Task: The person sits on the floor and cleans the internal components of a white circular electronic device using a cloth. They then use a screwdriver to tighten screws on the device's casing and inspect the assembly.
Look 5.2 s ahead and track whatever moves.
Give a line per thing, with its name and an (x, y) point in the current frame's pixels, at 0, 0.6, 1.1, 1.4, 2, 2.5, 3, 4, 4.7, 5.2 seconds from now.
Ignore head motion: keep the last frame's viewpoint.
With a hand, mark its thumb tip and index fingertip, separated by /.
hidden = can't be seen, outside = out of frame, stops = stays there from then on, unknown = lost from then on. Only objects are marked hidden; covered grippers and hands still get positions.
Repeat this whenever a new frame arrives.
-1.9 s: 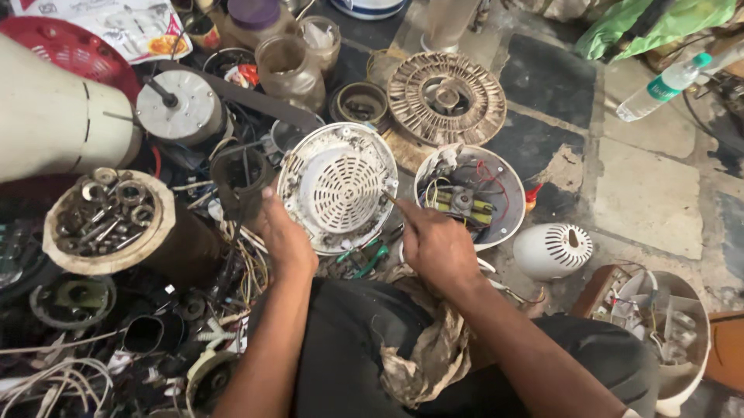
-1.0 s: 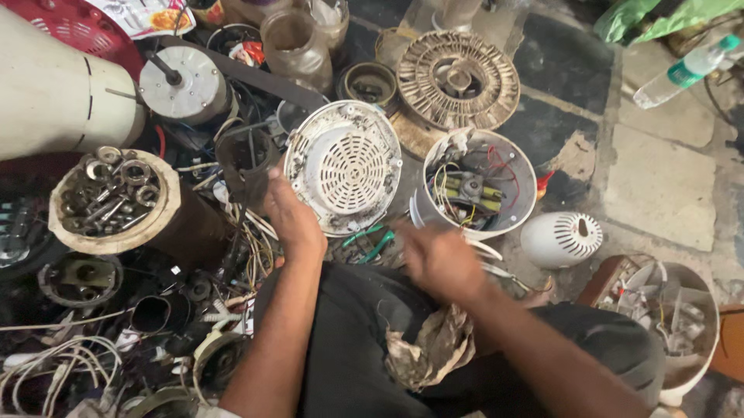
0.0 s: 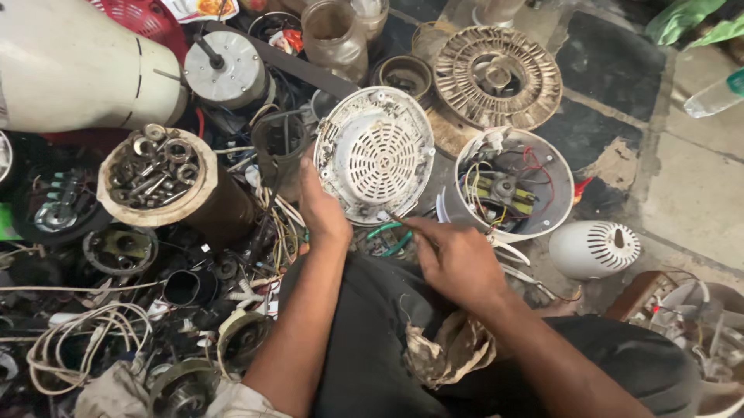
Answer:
white round vented cover: (377, 156) (402, 165) (404, 170) (389, 153) (516, 77) (520, 51) (432, 127) (455, 260) (454, 293) (448, 268)
yellow-handled screwdriver: (398, 218) (363, 206) (384, 194) (409, 221) (461, 320) (460, 305) (486, 305) (566, 305) stops
dirty beige cloth: (448, 346) (448, 346) (448, 346) (448, 346) (448, 346) (448, 346) (448, 346) (539, 285) (534, 306) (488, 311)
left hand: (301, 162)/(322, 137) (326, 166)/(353, 145) (327, 168)/(352, 147) (332, 157)/(339, 129) (522, 114)/(542, 85) (516, 98)/(535, 67) (346, 137)/(368, 106) (398, 262)/(421, 234) (400, 280)/(421, 267) (392, 255)/(413, 260)
right hand: (419, 240)/(409, 222) (378, 233)/(369, 207) (400, 212)/(386, 186) (421, 230)/(404, 210) (474, 326)/(465, 310) (474, 313)/(465, 295) (526, 315)/(531, 281) (492, 268)/(526, 228) (500, 269)/(497, 243) (447, 290)/(438, 269)

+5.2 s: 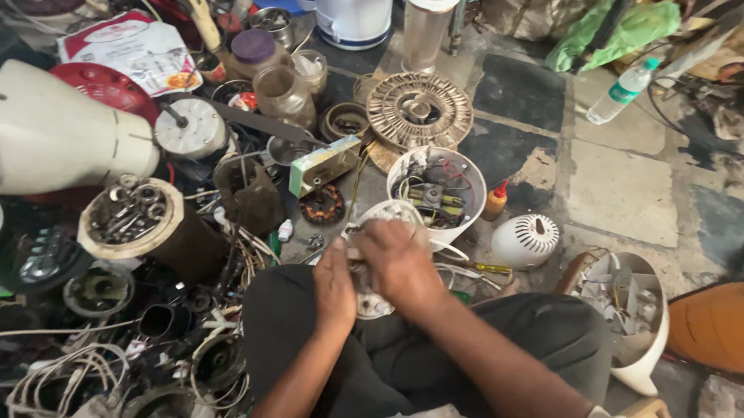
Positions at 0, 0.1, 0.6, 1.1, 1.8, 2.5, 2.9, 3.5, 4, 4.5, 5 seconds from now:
white round vented cover: (384, 250) (368, 234) (364, 207) (341, 207) (350, 170) (326, 184) (312, 184) (335, 178) (338, 199) (363, 223) (364, 230)
dirty beige cloth: (378, 250) (372, 246) (348, 258) (350, 269) (322, 253) (341, 268) (421, 211) (335, 266) (410, 218) (408, 225) (407, 246)
left hand: (332, 243)/(355, 248) (314, 235)/(339, 231) (313, 232)/(338, 207) (307, 225)/(322, 192) (288, 209)/(288, 172) (263, 204)/(284, 179) (219, 203)/(249, 172) (259, 203)/(290, 183) (257, 218)/(291, 183) (306, 231)/(326, 201) (304, 233)/(319, 207)
right hand: (373, 259)/(361, 241) (363, 269)/(345, 242) (371, 241)/(372, 222) (363, 272)/(347, 257) (327, 237)/(329, 211) (349, 276)/(333, 248) (449, 213)/(451, 196) (352, 279)/(347, 257) (432, 209)/(443, 194) (394, 180)/(398, 169) (395, 184)/(395, 175)

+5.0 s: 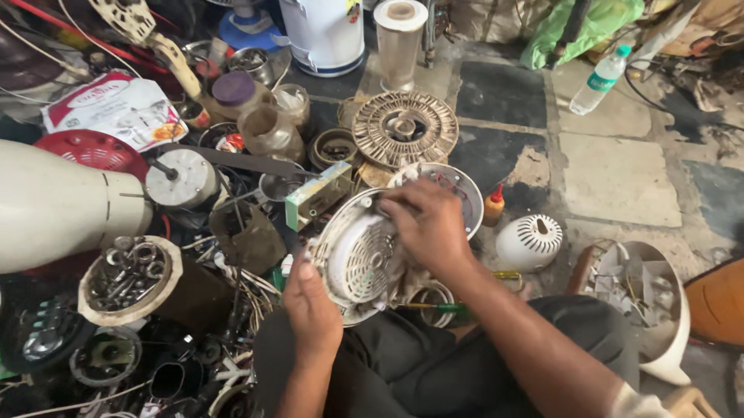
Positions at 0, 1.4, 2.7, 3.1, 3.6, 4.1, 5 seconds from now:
white round vented cover: (362, 257) (352, 105) (508, 143) (537, 138) (485, 145) (468, 146) (374, 129)
dirty beige cloth: (407, 267) (438, 364) stops
left hand: (302, 269)/(314, 239) (354, 139)/(356, 116) (373, 164)/(375, 152) (381, 166)/(384, 155) (409, 173)/(397, 149) (456, 195)/(447, 171) (367, 159)/(358, 149)
right hand: (387, 208)/(386, 198) (416, 337)/(413, 326) (532, 144)/(517, 142) (554, 133)/(533, 136) (536, 135)/(530, 129) (508, 173)/(500, 164) (514, 260)/(520, 248)

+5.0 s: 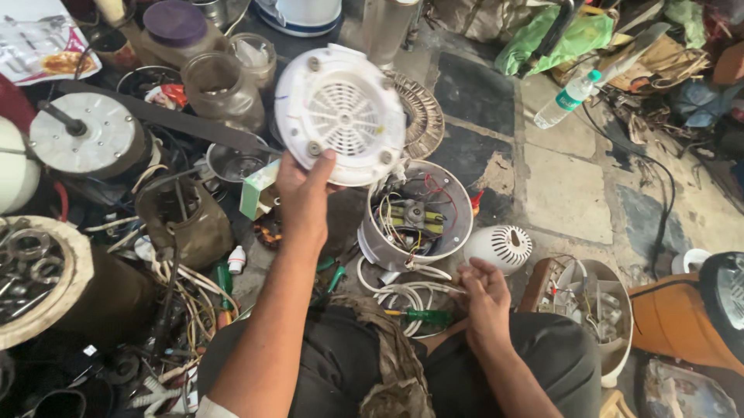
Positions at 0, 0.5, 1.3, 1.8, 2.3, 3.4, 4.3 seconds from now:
white round vented cover: (342, 116) (440, 156) (443, 176) (428, 200) (367, 202) (383, 208) (379, 207)
white power cord: (413, 296) (413, 296) (413, 296) (413, 296) (413, 296) (394, 303) (397, 309)
left hand: (331, 153)/(318, 138) (430, 205)/(412, 172) (387, 276)/(384, 269) (366, 234)/(349, 211) (333, 229)/(333, 206) (373, 233)/(355, 212) (377, 234)/(355, 212)
right hand: (469, 275)/(474, 261) (487, 175)/(494, 160) (473, 183)/(464, 179) (468, 198)/(474, 182) (406, 295)/(422, 276) (416, 268)/(405, 265) (415, 264)/(403, 272)

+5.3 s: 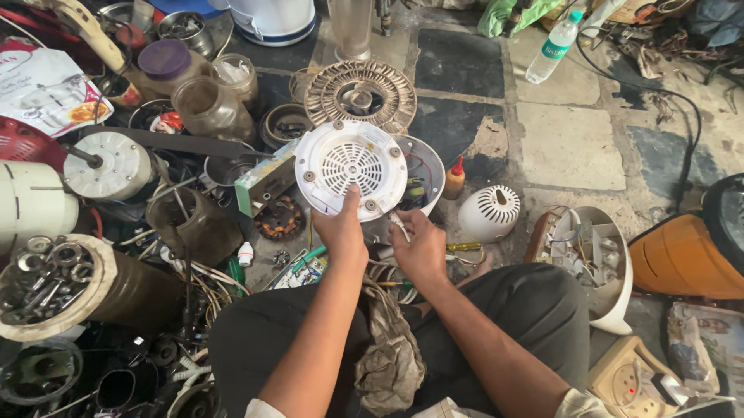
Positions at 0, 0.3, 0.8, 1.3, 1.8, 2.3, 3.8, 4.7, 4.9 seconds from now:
white round vented cover: (351, 170) (353, 170) (351, 175) (348, 177) (353, 181) (347, 172) (351, 165) (389, 163) (392, 163)
white round motor housing: (409, 181) (409, 181) (409, 181) (409, 181) (409, 181) (409, 181) (409, 181) (390, 181) (393, 182)
left hand: (356, 189)/(329, 177) (358, 189)/(329, 176) (357, 190)/(323, 180) (354, 191)/(324, 181) (377, 231)/(382, 195) (381, 198)/(388, 180) (381, 193)/(386, 177) (389, 213)/(342, 154) (392, 211)/(350, 153)
right hand: (392, 226)/(399, 215) (390, 227)/(397, 220) (390, 226)/(395, 221) (389, 221)/(398, 195) (393, 218)/(398, 191) (395, 207)/(400, 195) (422, 186)/(416, 184) (422, 171)/(439, 166) (422, 173)/(443, 163)

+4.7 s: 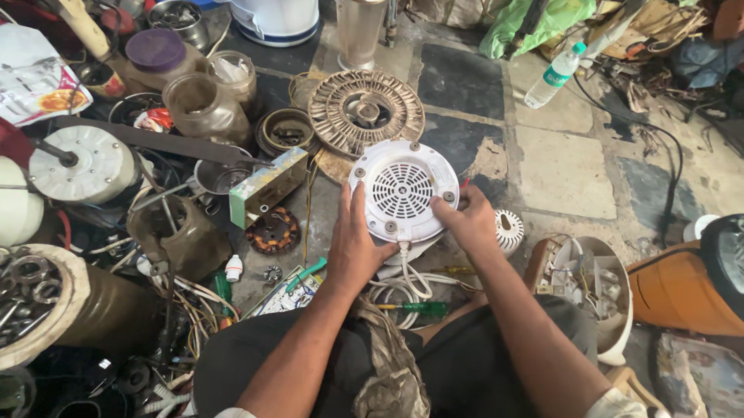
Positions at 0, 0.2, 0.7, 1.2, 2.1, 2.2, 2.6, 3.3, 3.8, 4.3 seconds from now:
white round motor housing: (403, 211) (406, 212) (393, 216) (397, 208) (398, 218) (399, 216) (402, 218) (393, 206) (385, 204) (392, 210)
left hand: (402, 247)/(356, 181) (405, 245)/(365, 181) (361, 238)/(333, 179) (375, 210)/(346, 184) (376, 251)/(349, 206) (367, 247)/(347, 205) (370, 257)/(343, 199) (360, 249)/(344, 199) (371, 241)/(337, 191) (382, 247)/(336, 190)
right hand: (436, 202)/(453, 197) (436, 203)/(455, 192) (433, 196)/(453, 179) (431, 195)/(451, 183) (430, 198)/(455, 188) (430, 200)/(458, 188) (433, 205)/(455, 178) (432, 181)/(436, 154) (423, 178)/(427, 155) (422, 182)/(433, 162)

